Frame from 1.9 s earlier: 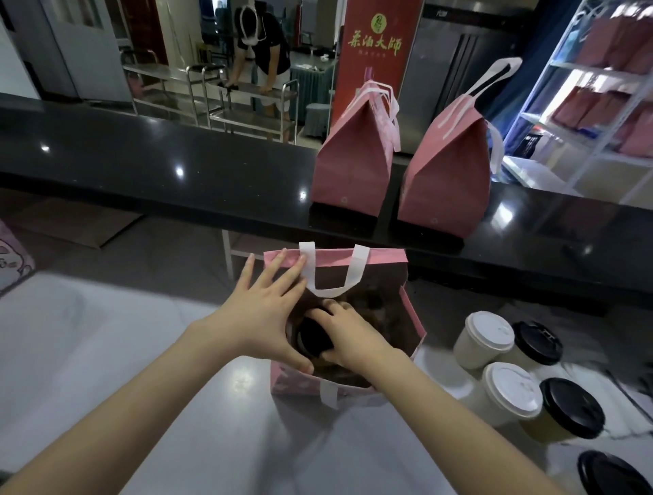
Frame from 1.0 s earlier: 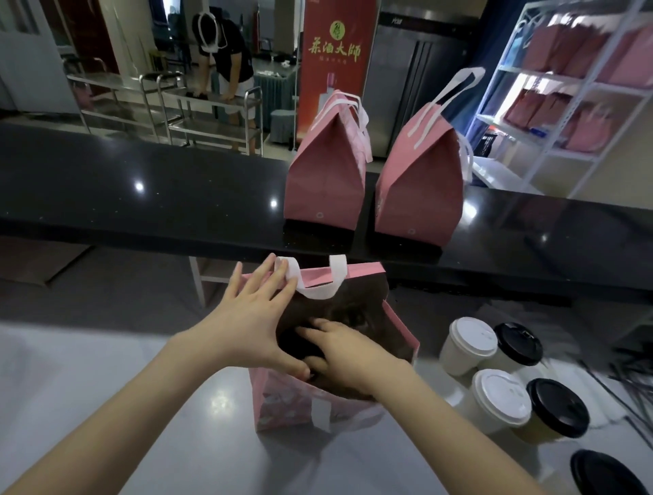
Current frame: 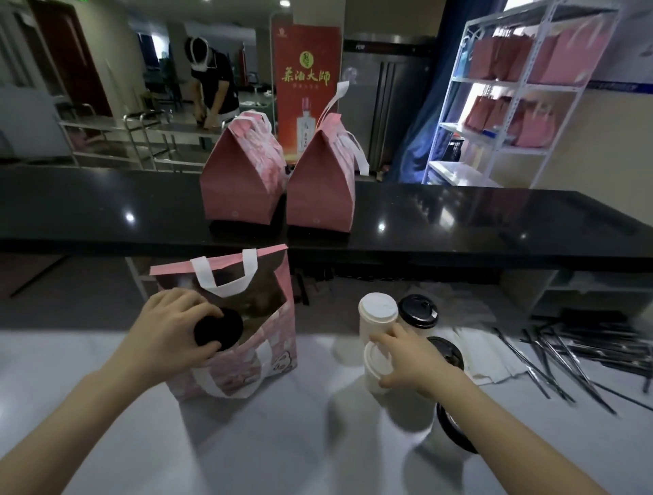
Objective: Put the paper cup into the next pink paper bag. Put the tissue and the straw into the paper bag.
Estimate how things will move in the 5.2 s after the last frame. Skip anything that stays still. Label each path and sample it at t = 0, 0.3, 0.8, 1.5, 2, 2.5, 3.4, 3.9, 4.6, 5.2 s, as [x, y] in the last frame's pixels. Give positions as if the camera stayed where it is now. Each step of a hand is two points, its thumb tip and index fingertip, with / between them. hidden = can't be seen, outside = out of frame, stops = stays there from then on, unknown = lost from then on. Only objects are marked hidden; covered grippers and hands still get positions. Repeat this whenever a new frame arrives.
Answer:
pink paper bag with white handles: [233, 329] [235, 332] [233, 331] [243, 330] [249, 329] [256, 329] [251, 329] [254, 329] [285, 333] [285, 333]
white paper cup with white lid: [382, 367] [371, 329] [240, 318] [242, 324] [250, 323] [256, 329] [241, 304] hidden hidden hidden
left hand: [216, 353]/[217, 325] [222, 379]/[222, 321] [231, 370]/[211, 283] [204, 355]/[198, 278] [210, 361]/[210, 276] [204, 347]/[208, 272] [199, 304]/[212, 260] [242, 309]/[238, 277] [482, 326]/[479, 316] [477, 338]/[474, 331]
right hand: [380, 383]/[372, 335] [375, 361]/[365, 302] [246, 340]/[225, 279] [248, 322]/[237, 296] [256, 330]/[247, 300] [263, 335]/[259, 303] [254, 327]/[269, 307] [308, 292]/[309, 278] [505, 340]/[504, 331] [491, 356]/[494, 348]

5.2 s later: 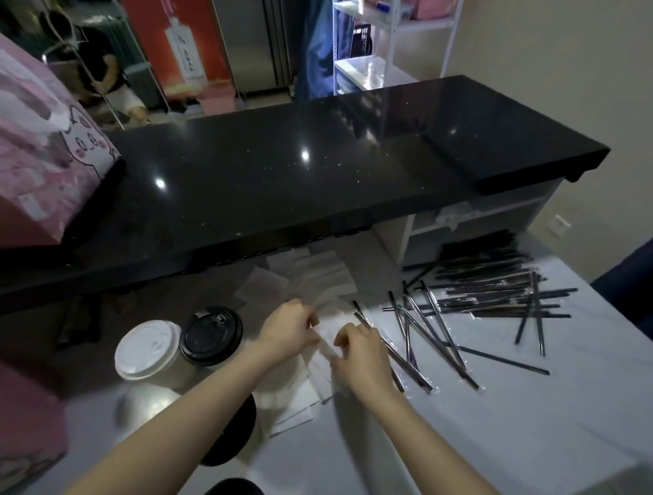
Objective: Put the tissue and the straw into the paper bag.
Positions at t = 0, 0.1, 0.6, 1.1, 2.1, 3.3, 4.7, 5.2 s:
pink paper bag with white handles: [29, 424] [29, 424] [29, 424] [29, 424] outside hidden hidden outside
white tissue: [324, 347] [327, 344] [251, 313] outside outside hidden hidden outside
wrapped black straw: hidden hidden hidden hidden hidden [402, 357] [198, 311] outside
left hand: [315, 333]/[315, 321] [314, 335]/[314, 324] [222, 318]/[213, 294] outside outside [374, 328]/[383, 317] [170, 314]/[180, 305] outside
right hand: [334, 352]/[337, 341] [333, 356]/[338, 340] [262, 336]/[257, 320] outside outside [421, 339]/[427, 325] [200, 310]/[191, 296] outside

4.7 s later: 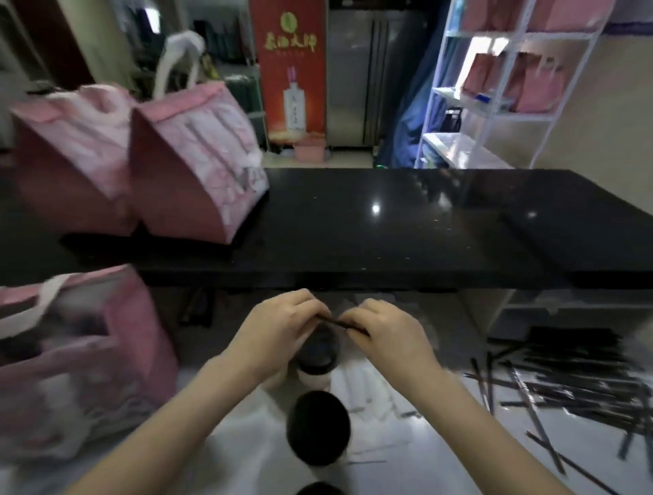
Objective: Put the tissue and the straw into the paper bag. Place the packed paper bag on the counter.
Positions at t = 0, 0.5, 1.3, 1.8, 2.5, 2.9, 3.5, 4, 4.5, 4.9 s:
pink paper bag with white handles: hidden outside [14, 379] [31, 371] [37, 381] [26, 394] [30, 395] [37, 389] [43, 392] [43, 390]
wrapped black straw: [340, 324] [19, 279] [28, 353] hidden hidden hidden hidden hidden hidden hidden
left hand: [320, 319]/[328, 314] outside outside outside outside outside outside outside [24, 335]/[36, 323] [19, 337]/[28, 320]
right hand: [343, 323]/[334, 310] [68, 290]/[61, 280] [37, 338]/[32, 316] [62, 293]/[57, 249] [68, 340]/[70, 284] [102, 338]/[81, 328] [102, 337]/[91, 331] [107, 332]/[93, 316] [53, 338]/[65, 319] [68, 336]/[79, 305]

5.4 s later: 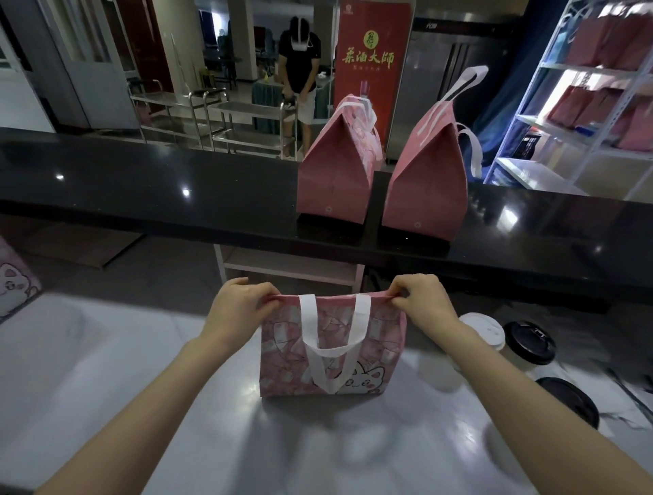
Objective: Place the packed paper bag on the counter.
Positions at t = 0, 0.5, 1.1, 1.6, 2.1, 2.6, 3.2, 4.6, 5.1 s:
pink paper bag with white handles: [332, 344] [297, 361] [289, 412] [279, 397] [256, 389] [177, 302] [224, 170] [260, 159] [260, 159]
left hand: [277, 302]/[277, 298] [245, 341]/[240, 345] [277, 449]/[260, 424] outside/[223, 410] [198, 482]/[197, 403] [96, 401]/[61, 328] [165, 206]/[159, 149] [150, 220]/[151, 189] outside
right hand: [394, 301]/[386, 297] [356, 337]/[361, 312] [299, 490]/[319, 422] [285, 488]/[316, 410] [281, 469]/[289, 401] [215, 405]/[201, 321] [226, 221]/[233, 163] [217, 220]/[224, 191] outside

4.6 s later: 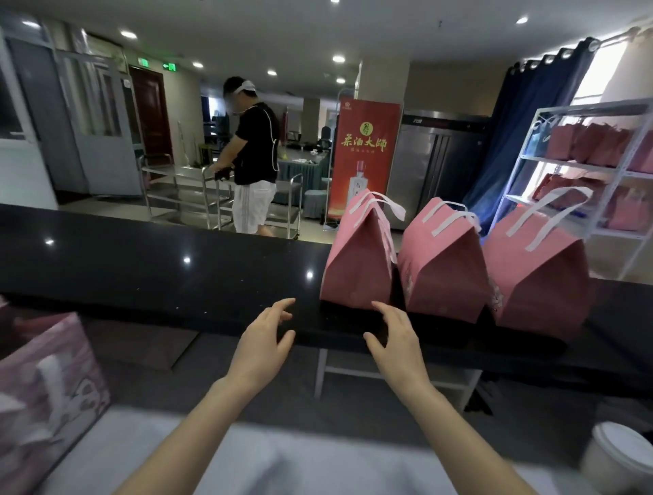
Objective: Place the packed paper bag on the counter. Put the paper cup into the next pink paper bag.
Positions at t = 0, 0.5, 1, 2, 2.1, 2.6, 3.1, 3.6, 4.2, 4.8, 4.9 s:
pink paper bag with white handles: [46, 398] [46, 398] [13, 408] [222, 456] [280, 470] [445, 494] [440, 445] [442, 457] [429, 448] [430, 458] [431, 454]
white paper cup with white lid: [617, 457] [617, 457] [617, 457] [617, 457] [617, 457] [617, 457] [617, 457] [617, 457] [623, 461] [603, 461] [603, 462]
left hand: [290, 332]/[294, 299] outside/[29, 465] outside outside outside outside [454, 411]/[447, 395] [479, 452]/[465, 426] [473, 446]/[470, 419] [451, 411]/[461, 399] [445, 416]/[454, 405]
right hand: [368, 333]/[372, 301] [171, 444]/[166, 421] outside [261, 477]/[257, 473] outside outside [526, 427]/[526, 402] [555, 458]/[548, 423] outside/[643, 443] [619, 469]/[597, 417] [618, 478]/[598, 420]

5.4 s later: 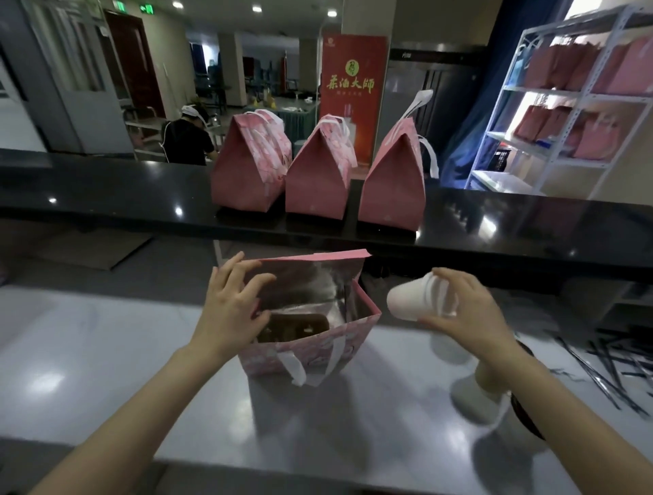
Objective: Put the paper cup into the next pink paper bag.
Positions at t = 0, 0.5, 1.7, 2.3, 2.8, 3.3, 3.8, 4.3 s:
pink paper bag with white handles: [304, 322] [294, 339] [291, 308] [283, 303] [320, 303] [361, 304] [365, 309] [380, 313]
white paper cup with white lid: [421, 298] [318, 312] [291, 337] [314, 325] stops
brown paper cup with black lid: [497, 375] [497, 375] [497, 375] [497, 375] [497, 375] [497, 375] [498, 361] [516, 323]
left hand: [265, 312]/[269, 280] [282, 370]/[265, 281] [264, 339]/[264, 257] [260, 323]/[271, 279] [302, 307]/[294, 290] [349, 295]/[338, 285] [325, 280]/[331, 261] [349, 336]/[349, 274]
right hand: [420, 321]/[433, 271] [317, 350]/[323, 277] [266, 331]/[264, 305] [296, 300]/[312, 301] [385, 301]/[389, 299] [438, 308]/[441, 279] [495, 364]/[499, 335] [515, 347]/[514, 295]

